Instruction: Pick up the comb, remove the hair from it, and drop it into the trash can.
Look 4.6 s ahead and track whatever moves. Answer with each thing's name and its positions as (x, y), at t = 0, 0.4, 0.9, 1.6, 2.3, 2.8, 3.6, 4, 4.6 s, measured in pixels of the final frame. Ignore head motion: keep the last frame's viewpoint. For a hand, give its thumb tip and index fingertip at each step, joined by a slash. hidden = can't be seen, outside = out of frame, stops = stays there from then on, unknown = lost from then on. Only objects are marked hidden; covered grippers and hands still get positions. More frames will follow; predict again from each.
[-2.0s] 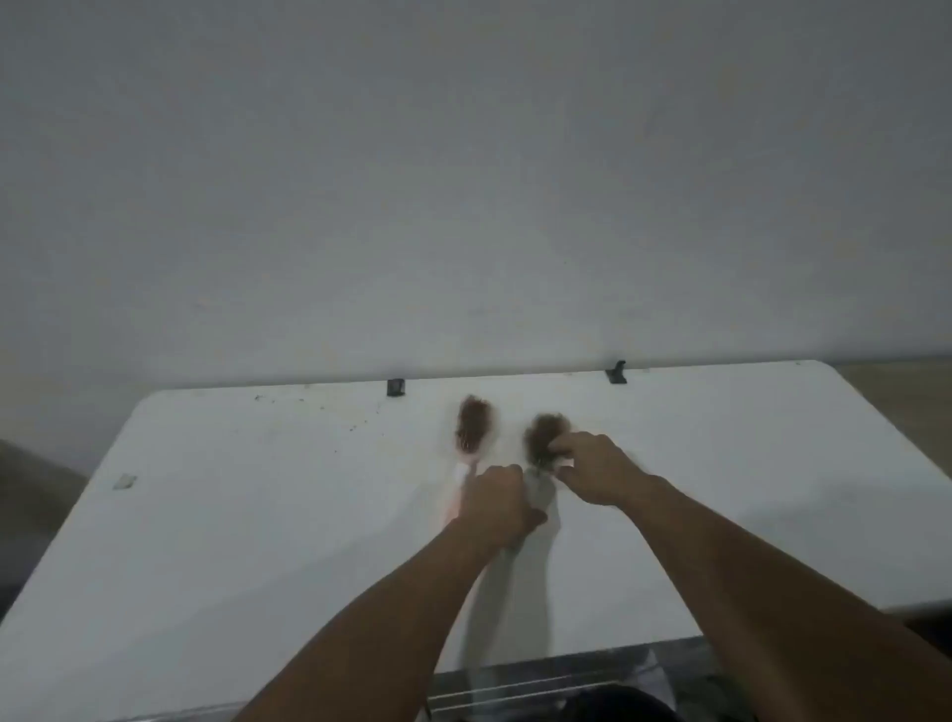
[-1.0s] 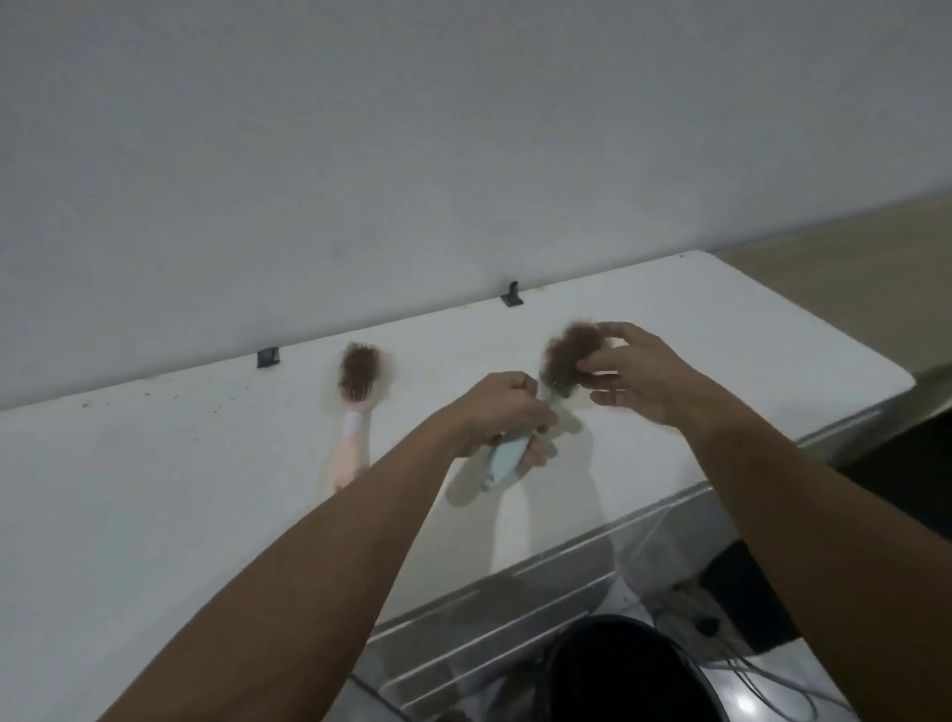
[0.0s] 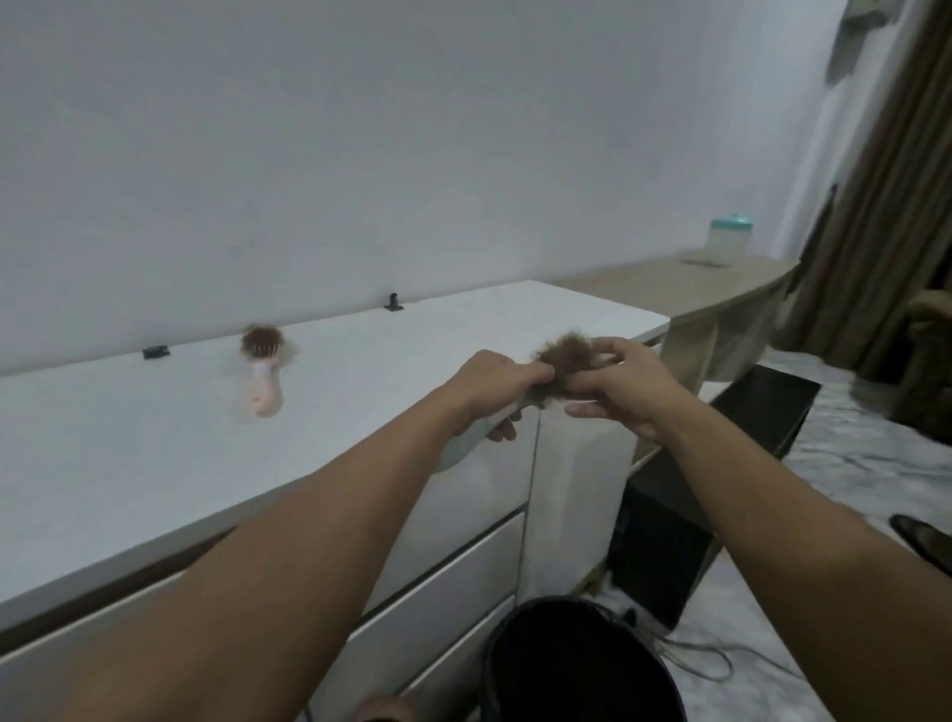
pale blue hairbrush: (513, 405) (571, 479) (569, 587) (562, 678) (558, 673) (557, 670) (551, 664) (555, 657) (555, 657)
brown hair clump: (564, 362) (604, 455) (594, 569) (604, 643) (602, 645) (609, 641) (602, 654) (602, 664) (585, 650)
left hand: (553, 371)/(529, 400) (588, 461)/(575, 484) (590, 574)/(573, 601) (591, 649)/(575, 686) (579, 651)/(563, 685) (577, 650)/(561, 679) (563, 644)/(546, 675) (574, 644)/(556, 668) (570, 646)/(552, 670)
right hand: (564, 386)/(576, 351) (626, 475)/(625, 438) (617, 582)/(620, 561) (635, 631)/(624, 626) (632, 627)/(622, 622) (638, 647)/(622, 612) (616, 663)/(602, 617) (615, 639)/(599, 630) (587, 666)/(577, 613)

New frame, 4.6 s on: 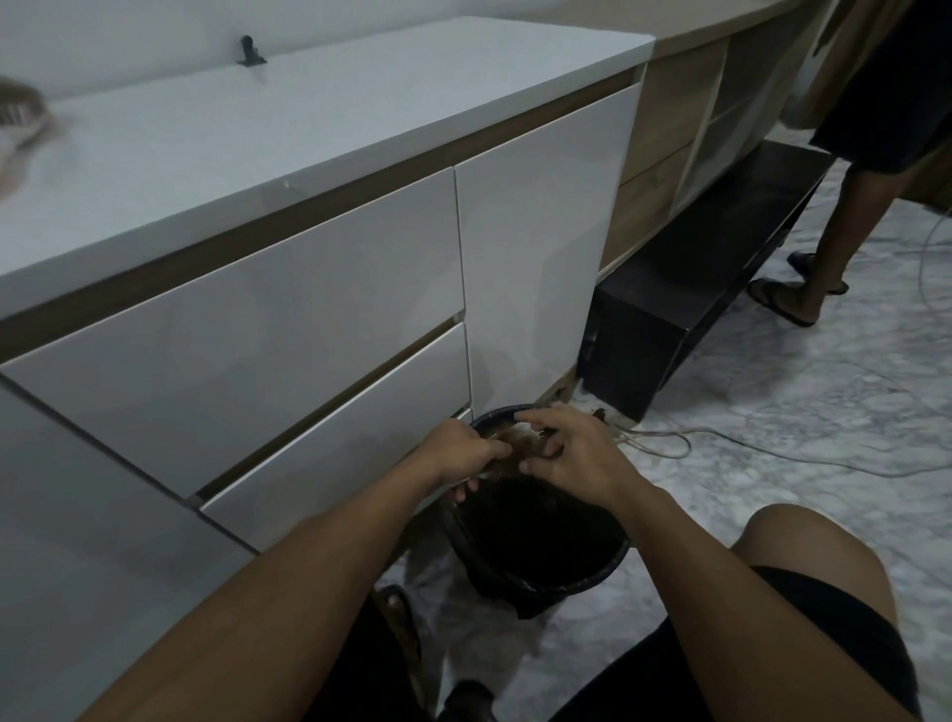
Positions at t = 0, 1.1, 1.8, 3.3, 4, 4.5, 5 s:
pale blue hairbrush: (491, 462) (486, 437) (487, 432) (489, 413) (488, 416) (477, 413) (478, 396)
brown hair clump: (521, 453) (534, 446) (535, 448) (542, 451) (541, 464) (556, 461) (547, 476)
left hand: (507, 450)/(488, 473) (496, 429)/(481, 458) (503, 434)/(484, 457) (508, 418)/(484, 424) (510, 420)/(490, 427) (498, 413)/(477, 430) (498, 394)/(477, 414)
right hand: (522, 467)/(513, 418) (561, 435)/(551, 437) (561, 443)/(556, 442) (532, 430)/(522, 434) (531, 439)/(533, 407) (572, 406)/(564, 410) (535, 442)/(530, 456)

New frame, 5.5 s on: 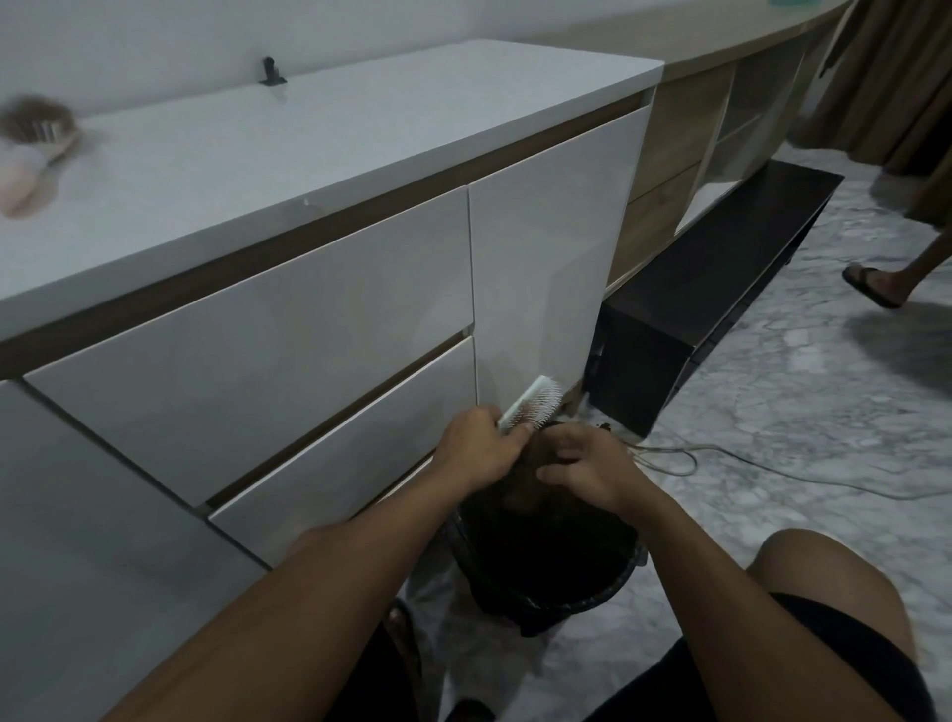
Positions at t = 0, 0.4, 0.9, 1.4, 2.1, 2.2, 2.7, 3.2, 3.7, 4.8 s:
pale blue hairbrush: (506, 424) (500, 421) (503, 424) (502, 425) (498, 443) (501, 447) (481, 442) (491, 435) (496, 462) (483, 455)
brown hair clump: (541, 487) (574, 503) (547, 482) (548, 481) (547, 479) (545, 484) (571, 492) (562, 506) (529, 493) (549, 494)
left hand: (528, 422)/(503, 439) (519, 411)/(500, 437) (524, 406)/(507, 443) (512, 409)/(509, 442) (515, 408)/(515, 439) (519, 412)/(517, 444) (496, 408)/(494, 435) (514, 412)/(502, 442) (513, 435)/(512, 462) (497, 430)/(491, 435)
right hand: (540, 478)/(535, 447) (552, 467)/(564, 479) (542, 444)/(546, 439) (531, 468)/(547, 432) (528, 457)/(548, 432) (533, 455)/(550, 434) (559, 448)/(559, 447) (551, 455)/(537, 449) (539, 448)/(532, 435) (562, 451)/(553, 450)

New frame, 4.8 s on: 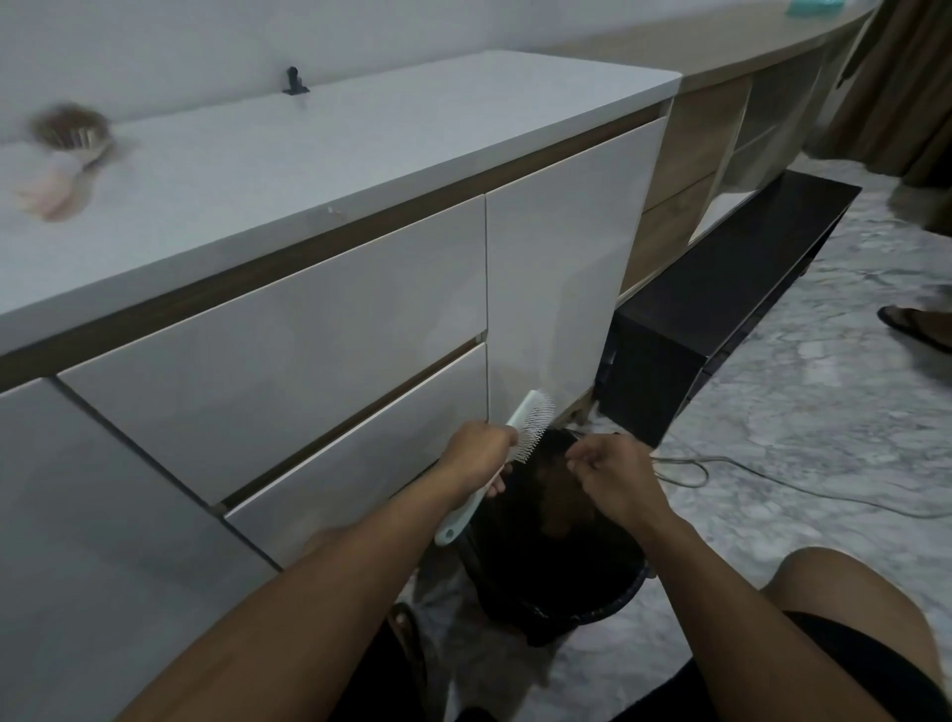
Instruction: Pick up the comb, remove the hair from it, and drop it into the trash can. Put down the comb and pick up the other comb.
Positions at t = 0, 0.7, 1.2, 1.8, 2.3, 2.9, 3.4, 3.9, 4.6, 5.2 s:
pale blue hairbrush: (495, 462) (499, 475) (506, 467) (476, 434) (446, 384) (347, 223) outside outside hidden hidden
pink hairbrush: (65, 165) (65, 165) (65, 165) (65, 165) (65, 165) (65, 165) (65, 165) (65, 165) (88, 186) (32, 214)
brown hair clump: (70, 127) (70, 127) (70, 127) (70, 127) (70, 127) (70, 127) (70, 127) (70, 127) (80, 138) (76, 161)
left hand: (510, 437)/(503, 442) (499, 472)/(508, 475) (518, 463)/(522, 465) (484, 439)/(473, 438) (440, 393)/(434, 391) (352, 244)/(332, 203) outside outside outside (19, 181)/outside
right hand: (575, 460)/(565, 458) (566, 480)/(556, 464) (542, 472)/(534, 479) (582, 491)/(583, 497) (536, 420)/(544, 408) (390, 120)/(396, 118) (35, 1)/outside (32, 128)/outside (90, 135)/(39, 134) (53, 126)/(53, 120)

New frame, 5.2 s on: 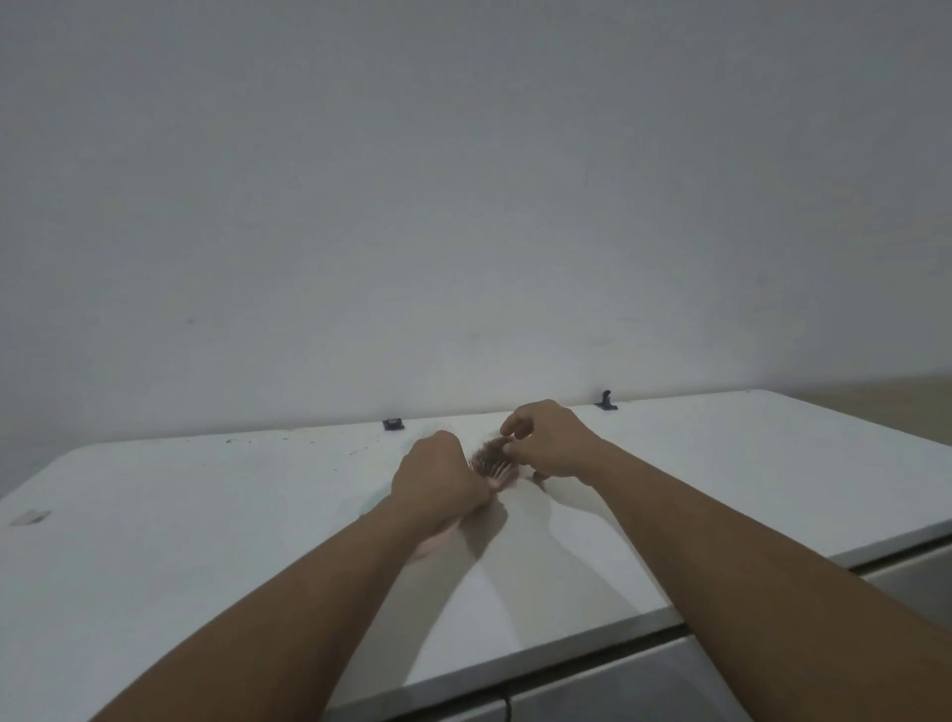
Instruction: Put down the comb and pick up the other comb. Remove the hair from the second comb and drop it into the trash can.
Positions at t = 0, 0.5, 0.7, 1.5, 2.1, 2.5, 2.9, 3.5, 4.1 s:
pink hairbrush: (470, 499) (531, 469) (582, 487) outside outside outside outside outside outside
brown hair clump: (495, 459) (564, 418) (626, 434) outside outside outside outside outside outside
left hand: (488, 485)/(459, 485) (544, 483)/(533, 459) (611, 507)/(599, 473) outside outside outside outside outside outside
right hand: (509, 444)/(503, 436) (581, 410)/(592, 379) (653, 430)/(643, 407) outside outside outside outside outside outside

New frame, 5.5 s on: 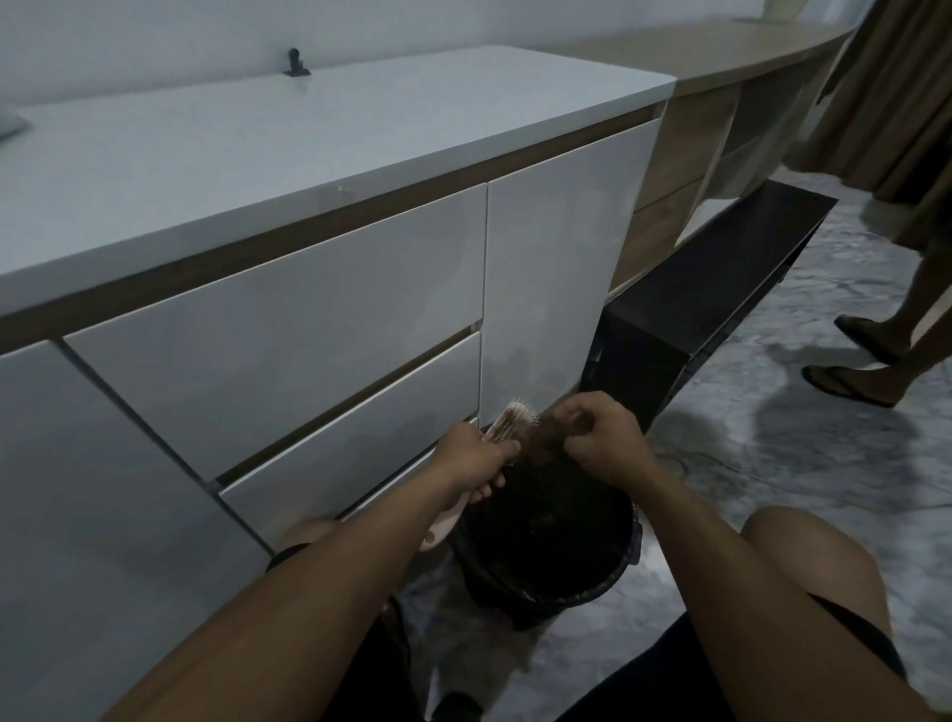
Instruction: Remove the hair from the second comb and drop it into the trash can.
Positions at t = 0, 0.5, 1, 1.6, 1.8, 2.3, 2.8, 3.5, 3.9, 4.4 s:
pink hairbrush: (479, 469) (478, 467) (484, 466) (496, 467) (494, 462) (501, 465) (507, 462) (506, 442) stops
brown hair clump: (543, 438) (542, 440) (530, 432) (541, 430) (543, 428) (540, 428) (559, 425) (552, 444) (552, 466) (550, 457)
left hand: (515, 443)/(504, 461) (505, 453)/(502, 465) (508, 430)/(515, 453) (513, 437)/(523, 454) (507, 429)/(515, 443) (516, 428)/(526, 446) (520, 423)/(529, 440) (527, 423)/(523, 434) (527, 422)/(524, 428) (525, 424)/(520, 435)
right hand: (571, 443)/(554, 418) (567, 433)/(555, 432) (532, 442)/(537, 443) (535, 444)/(530, 424) (555, 439)/(551, 441) (540, 440)/(536, 420) (580, 436)/(560, 422) (553, 408)/(552, 404) (548, 445)/(564, 406) (545, 434)/(555, 415)

